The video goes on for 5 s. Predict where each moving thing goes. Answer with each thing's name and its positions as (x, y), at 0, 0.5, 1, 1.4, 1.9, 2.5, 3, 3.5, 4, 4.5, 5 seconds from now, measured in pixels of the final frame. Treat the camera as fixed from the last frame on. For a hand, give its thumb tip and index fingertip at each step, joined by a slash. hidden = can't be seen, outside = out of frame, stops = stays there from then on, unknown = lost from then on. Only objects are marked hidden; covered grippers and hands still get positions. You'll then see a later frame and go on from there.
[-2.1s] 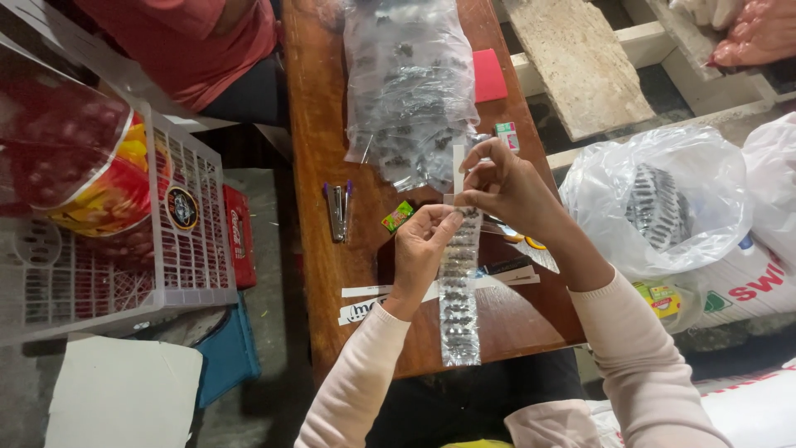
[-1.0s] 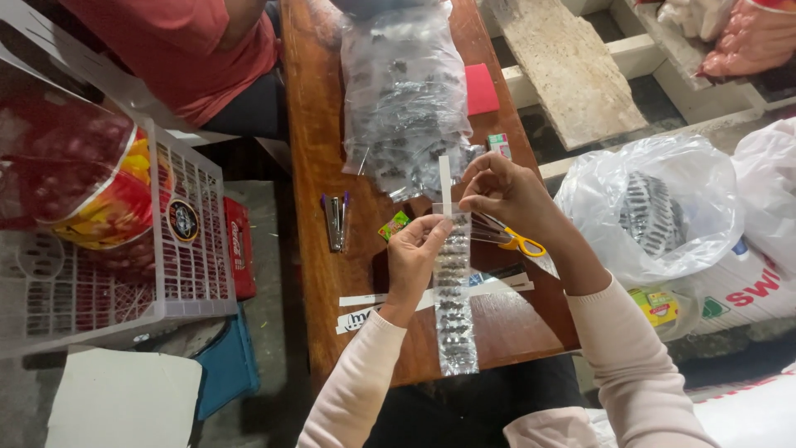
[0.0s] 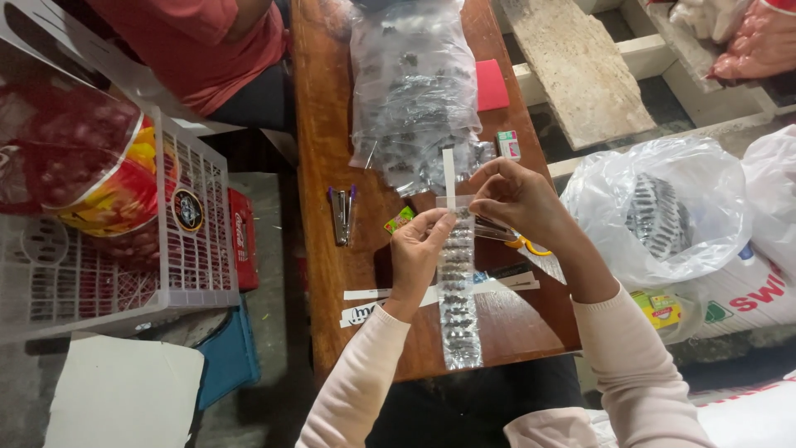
cardboard strip with clear sachets: (458, 268) (459, 268) (460, 271) (462, 274) (466, 279) (442, 252) (444, 260) (452, 266) (452, 270) (449, 267) (455, 279)
yellow and metal stapler: (495, 231) (492, 230) (511, 179) (498, 206) (494, 222) (497, 204) (479, 224) (487, 228) (490, 241) stops
small clear sachet: hidden hidden hidden hidden hidden hidden hidden (486, 165) (486, 181) (494, 199) (502, 196)
left hand: (455, 220)/(453, 215) (453, 218)/(453, 212) (457, 219)/(458, 213) (463, 221)/(461, 214) (472, 228)/(472, 218) (430, 204)/(429, 198) (437, 211)/(435, 204) (449, 216)/(446, 208) (449, 216)/(448, 210) (430, 207)/(433, 202) (422, 203)/(429, 201)
right hand: (475, 212)/(469, 184) (487, 240)/(485, 213) (505, 201)/(497, 175) (487, 231)/(480, 194) (479, 249)/(473, 212) (487, 224)/(485, 197) (473, 241)/(471, 211) (483, 250)/(476, 219) (496, 174)/(496, 174) (503, 182)/(503, 171) (439, 305)/(433, 278)

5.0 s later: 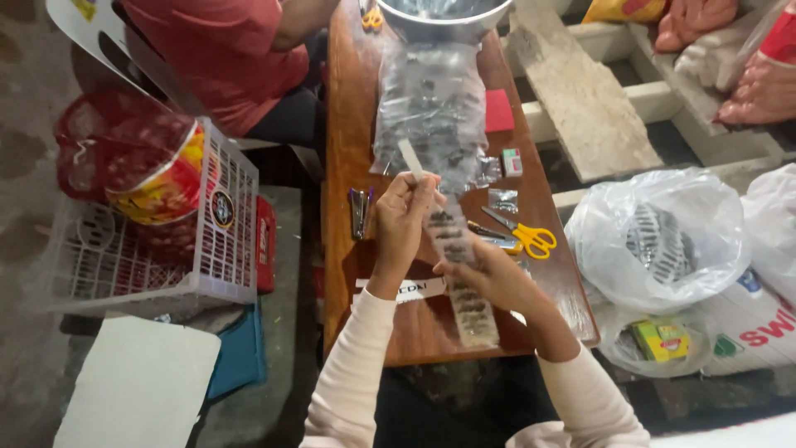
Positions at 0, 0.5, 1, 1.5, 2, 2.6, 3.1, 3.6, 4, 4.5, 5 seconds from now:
cardboard strip with clear sachets: (454, 249) (414, 245) (378, 239) (379, 242) (382, 245) (389, 250) (395, 253) (407, 255) (408, 259) (440, 248) (440, 249)
left hand: (429, 179)/(435, 180) (380, 144)/(402, 161) (356, 165)/(360, 167) (356, 167)/(367, 170) (359, 166)/(370, 171) (365, 165)/(374, 169) (375, 164)/(390, 165) (389, 168)/(407, 173) (393, 171)/(411, 174) (428, 171)/(433, 170) (434, 190)/(435, 178)
right hand: (439, 274)/(436, 252) (459, 308)/(437, 285) (414, 328)/(417, 302) (412, 301)/(413, 289) (407, 305)/(403, 283) (407, 287)/(404, 257) (413, 277)/(412, 243) (417, 260)/(420, 227) (417, 263)/(418, 232) (527, 212)/(530, 196) (503, 200)/(506, 184)

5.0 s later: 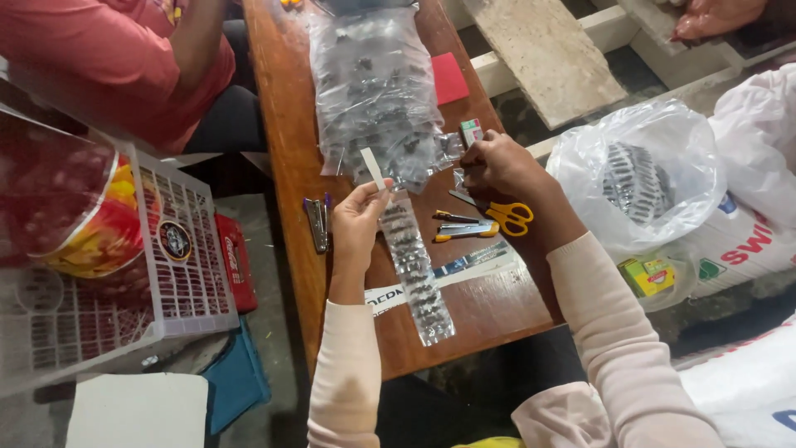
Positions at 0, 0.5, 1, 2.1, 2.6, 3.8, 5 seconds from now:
cardboard strip with clear sachets: (408, 255) (416, 261) (425, 261) (427, 259) (429, 260) (429, 260) (430, 266)
yellow and metal stapler: (465, 227) (465, 227) (465, 227) (465, 227) (465, 227) (465, 227) (451, 198)
small clear sachet: (465, 178) (444, 170) (421, 204) (421, 200) (422, 202) (421, 200) hidden
left hand: (388, 191)/(387, 178) (404, 200)/(398, 183) (406, 195)/(411, 188) (428, 205)/(419, 196) (428, 206)/(419, 198) (423, 203)/(419, 197) (430, 216)/(427, 208)
right hand: (467, 181)/(468, 163) (449, 172)/(451, 166) (421, 201)/(423, 200) (429, 192)/(428, 189) (426, 198)/(424, 188) (429, 200)/(425, 184) (440, 224)/(433, 189)

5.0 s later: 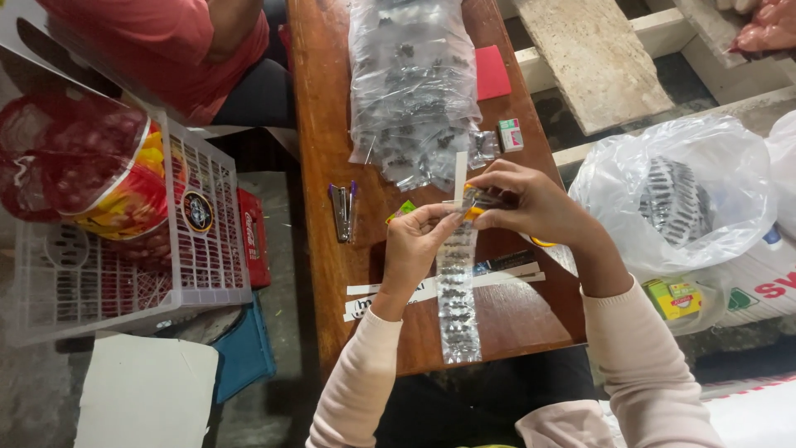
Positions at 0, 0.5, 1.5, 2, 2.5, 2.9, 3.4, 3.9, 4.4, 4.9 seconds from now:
cardboard strip with clear sachets: (456, 270) (456, 273) (453, 275) (440, 279) (438, 261) (440, 261) (444, 263) stops
yellow and metal stapler: (488, 202) (481, 211) (465, 211) (476, 222) (479, 233) stops
small clear sachet: (485, 144) (485, 144) (485, 144) (485, 144) (485, 143) (490, 177) (497, 176) (488, 165) (446, 200) (442, 204)
left hand: (462, 218)/(460, 209) (459, 221)/(458, 209) (453, 220)/(453, 206) (445, 217)/(443, 211) (426, 204)/(422, 191) (431, 205)/(427, 191) (439, 208)/(437, 192) (434, 201)/(438, 193) (424, 197)/(440, 192) (423, 196)/(435, 192)
right hand: (473, 229)/(469, 190) (463, 235)/(468, 211) (447, 223)/(466, 213) (475, 237)/(478, 215) (494, 149)/(486, 141) (502, 184)/(501, 167) (500, 194)/(491, 170) (498, 169)/(498, 160) (448, 185)/(457, 173) (435, 187)/(448, 175)

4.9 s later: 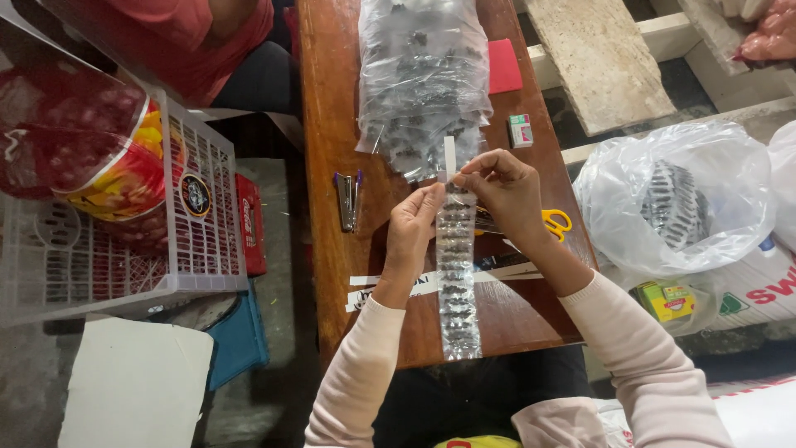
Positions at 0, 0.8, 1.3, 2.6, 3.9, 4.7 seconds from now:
yellow and metal stapler: (488, 223) (488, 223) (488, 223) (487, 220) (501, 203) (493, 203)
left hand: (436, 186)/(448, 182) (440, 180)/(453, 189) (458, 194)/(455, 186) (455, 193)/(451, 188) (475, 209)/(473, 200) (470, 215)/(473, 201)
right hand: (449, 177)/(463, 166) (451, 184)/(462, 184) (455, 183)/(458, 184) (487, 237)/(494, 211) (481, 230)/(477, 193) (471, 219)/(483, 207)

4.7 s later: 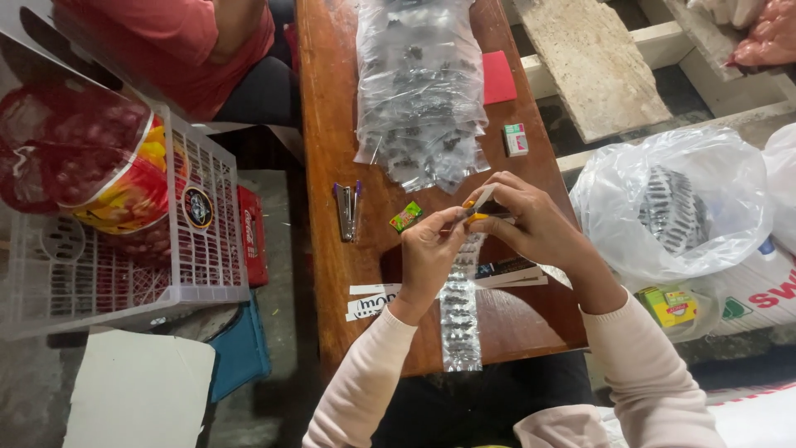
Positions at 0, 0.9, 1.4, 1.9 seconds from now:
cardboard strip with clear sachets: (459, 281) (464, 286) (461, 333) (477, 352)
yellow and metal stapler: (485, 212) (521, 191) (486, 192) (498, 198)
left hand: (466, 223)/(469, 210) (490, 233)/(485, 223) (527, 279)/(527, 273) (519, 321)/(521, 310)
right hand: (466, 227)/(478, 216) (518, 198)/(511, 170) (498, 182)/(491, 161) (342, 253)/(327, 216)

